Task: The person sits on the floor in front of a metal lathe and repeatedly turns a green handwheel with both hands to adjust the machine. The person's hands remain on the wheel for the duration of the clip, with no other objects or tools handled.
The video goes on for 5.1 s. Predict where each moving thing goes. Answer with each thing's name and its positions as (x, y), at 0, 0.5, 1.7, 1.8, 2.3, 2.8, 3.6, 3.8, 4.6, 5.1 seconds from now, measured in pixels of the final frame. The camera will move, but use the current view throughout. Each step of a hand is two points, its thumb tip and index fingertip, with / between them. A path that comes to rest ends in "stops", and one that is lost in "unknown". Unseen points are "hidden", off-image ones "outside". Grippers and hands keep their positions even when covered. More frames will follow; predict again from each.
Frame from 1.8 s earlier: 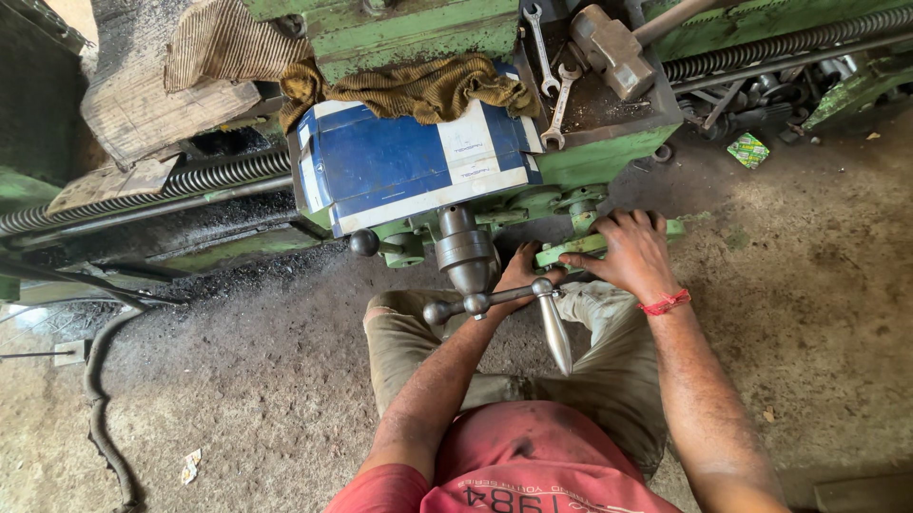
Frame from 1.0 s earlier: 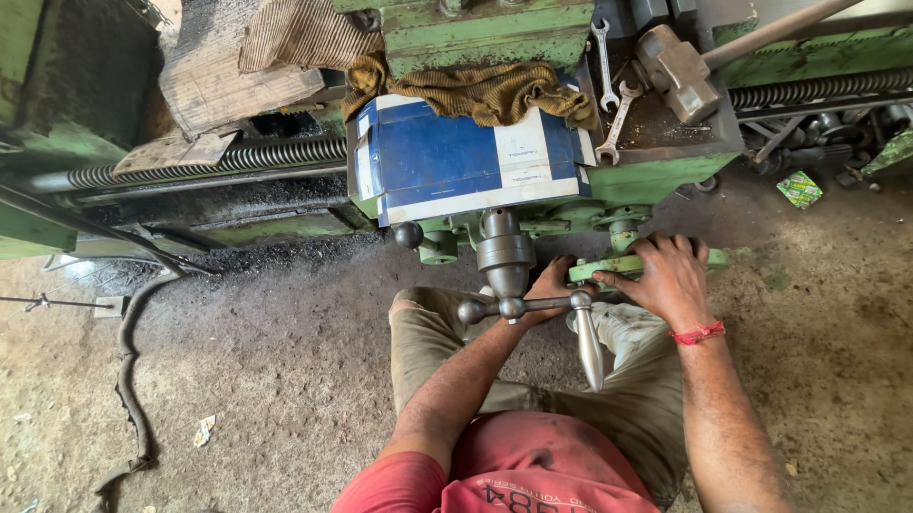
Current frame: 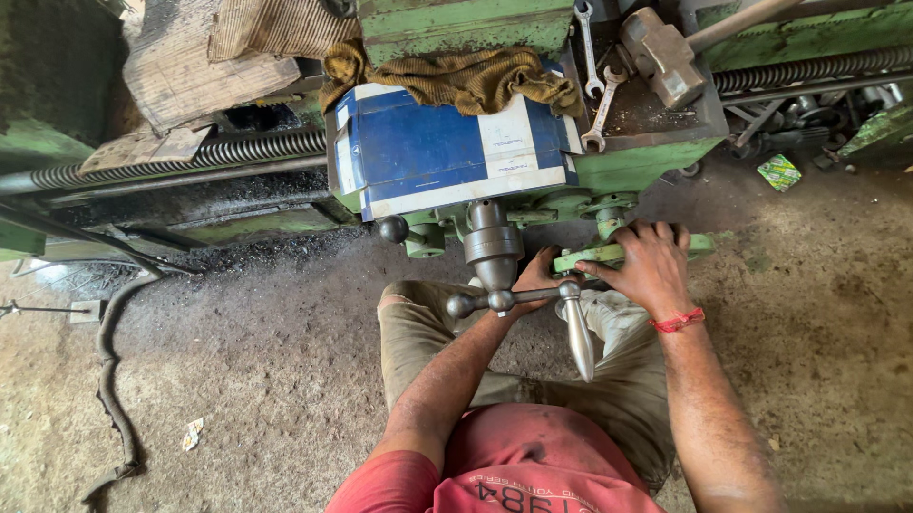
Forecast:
left hand: (583, 278)/(562, 245) (579, 279)/(561, 246) (566, 279)/(556, 255) (563, 279)/(558, 260) (563, 270)/(556, 251) (565, 267)/(565, 263) (564, 271)/(558, 257) (565, 265)/(562, 251) (563, 276)/(552, 255) (562, 278)/(539, 250)
right hand: (580, 270)/(615, 242) (577, 270)/(613, 244) (566, 273)/(602, 244) (563, 271)/(601, 240) (560, 273)/(596, 243) (557, 268)/(592, 240) (581, 273)/(619, 244) (581, 274)/(619, 244) (578, 273)/(616, 243) (575, 275)/(612, 240)

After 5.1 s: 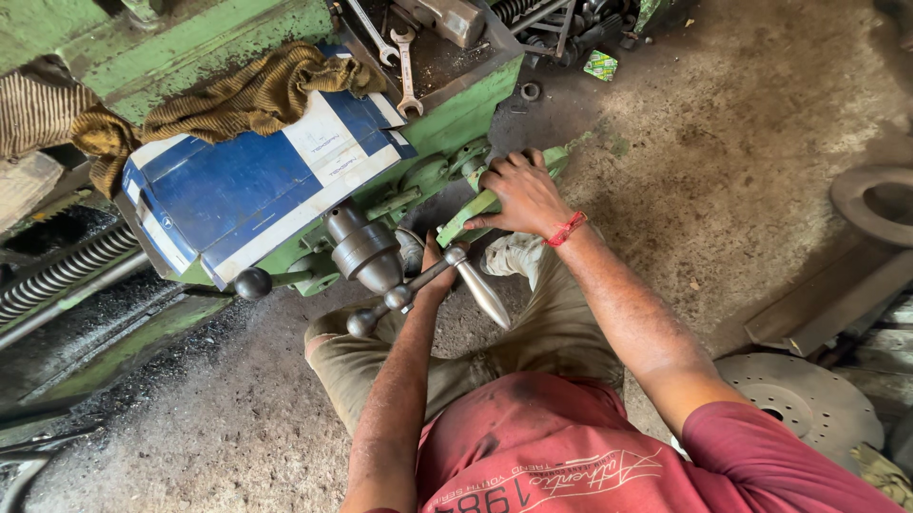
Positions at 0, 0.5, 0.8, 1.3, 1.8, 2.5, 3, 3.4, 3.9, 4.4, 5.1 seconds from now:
left hand: (465, 240)/(434, 225) (468, 239)/(432, 222) (468, 236)/(439, 216) (471, 232)/(448, 213) (472, 233)/(445, 212) (464, 237)/(435, 214) (465, 237)/(432, 222) (463, 239)/(440, 221) (461, 238)/(433, 224) (457, 240)/(444, 227) (473, 234)/(456, 204)
right hand: (469, 234)/(486, 186) (466, 231)/(483, 187) (471, 230)/(487, 187) (474, 227)/(490, 187) (470, 229)/(490, 189) (458, 234)/(474, 188) (455, 238)/(476, 191) (458, 238)/(476, 193) (456, 239)/(475, 197) (455, 240)/(477, 200) (459, 239)/(467, 199)

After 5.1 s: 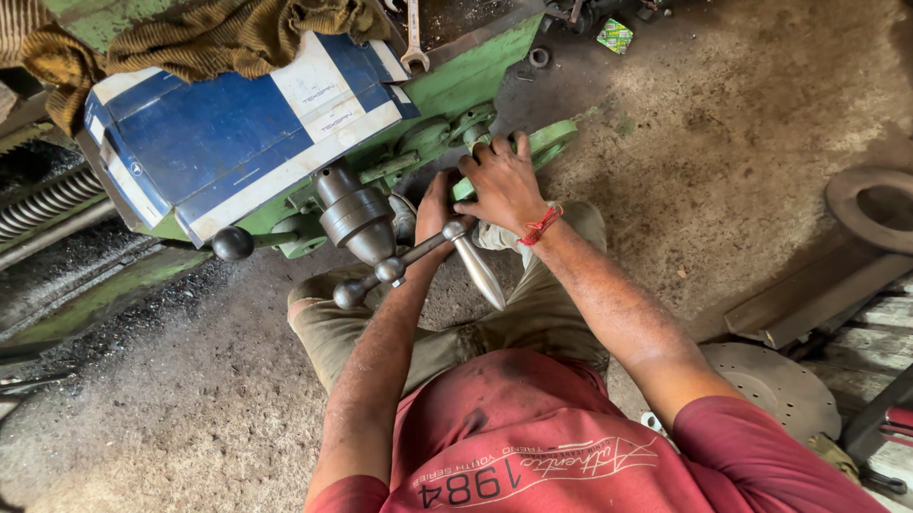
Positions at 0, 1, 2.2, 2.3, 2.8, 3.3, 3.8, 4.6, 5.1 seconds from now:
left hand: (470, 207)/(455, 174) (476, 191)/(468, 177) (493, 187)/(477, 172) (493, 187)/(477, 172) (491, 186)/(476, 172) (490, 186)/(474, 168) (488, 183)/(473, 171) (475, 203)/(459, 184) (468, 201)/(450, 180)
right hand: (456, 211)/(467, 169) (501, 174)/(521, 134) (497, 180)/(520, 136) (496, 181)/(520, 135) (493, 184)/(515, 136) (489, 185)/(512, 138) (486, 187)/(509, 141) (473, 200)/(496, 151) (463, 200)/(491, 151)

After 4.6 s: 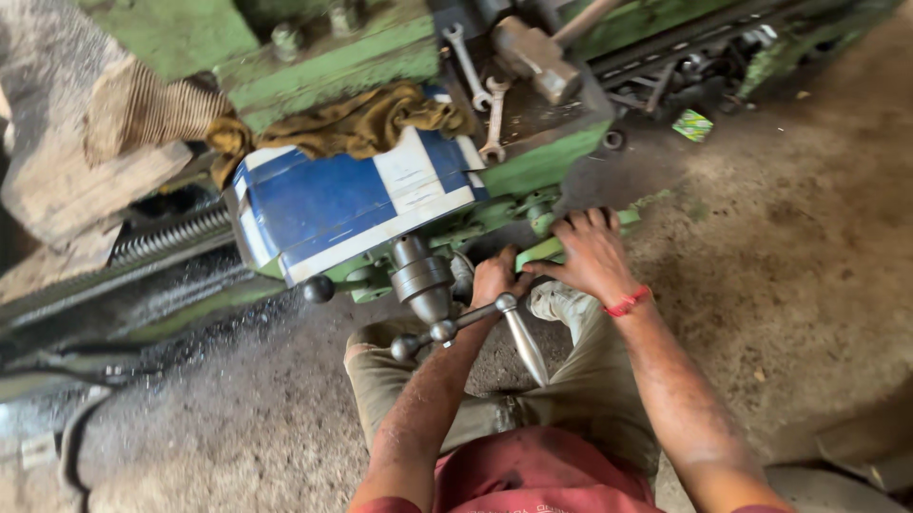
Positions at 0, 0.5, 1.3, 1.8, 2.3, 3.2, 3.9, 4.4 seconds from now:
left hand: (531, 273)/(518, 254) (524, 270)/(510, 249) (521, 270)/(508, 250) (520, 271)/(507, 254) stops
right hand: (528, 272)/(555, 230) (519, 271)/(551, 229) (514, 274)/(548, 229) (513, 275)/(545, 228) (509, 276)/(545, 227) (508, 277)/(540, 229) (509, 279)/(539, 235) (510, 279)/(535, 238)

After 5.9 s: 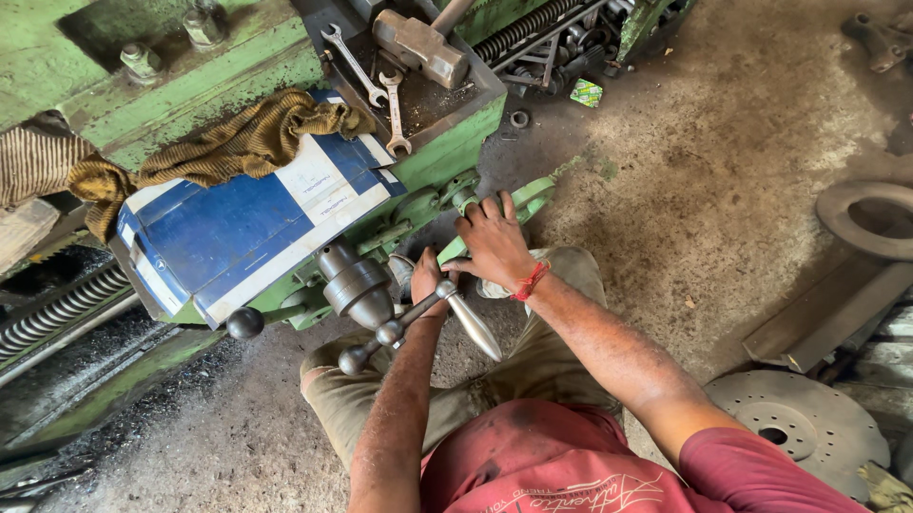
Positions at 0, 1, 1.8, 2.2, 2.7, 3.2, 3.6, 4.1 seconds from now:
left hand: (456, 266)/(437, 251) (454, 262)/(445, 245) (460, 260)/(444, 248) (462, 260)/(444, 249) (475, 247)/(462, 237) stops
right hand: (449, 270)/(463, 227) (448, 271)/(460, 232) (474, 252)/(487, 208) (468, 253)/(485, 208) (468, 255)/(484, 210) (487, 243)/(502, 195) (482, 246)/(502, 196) (481, 249)/(500, 199)

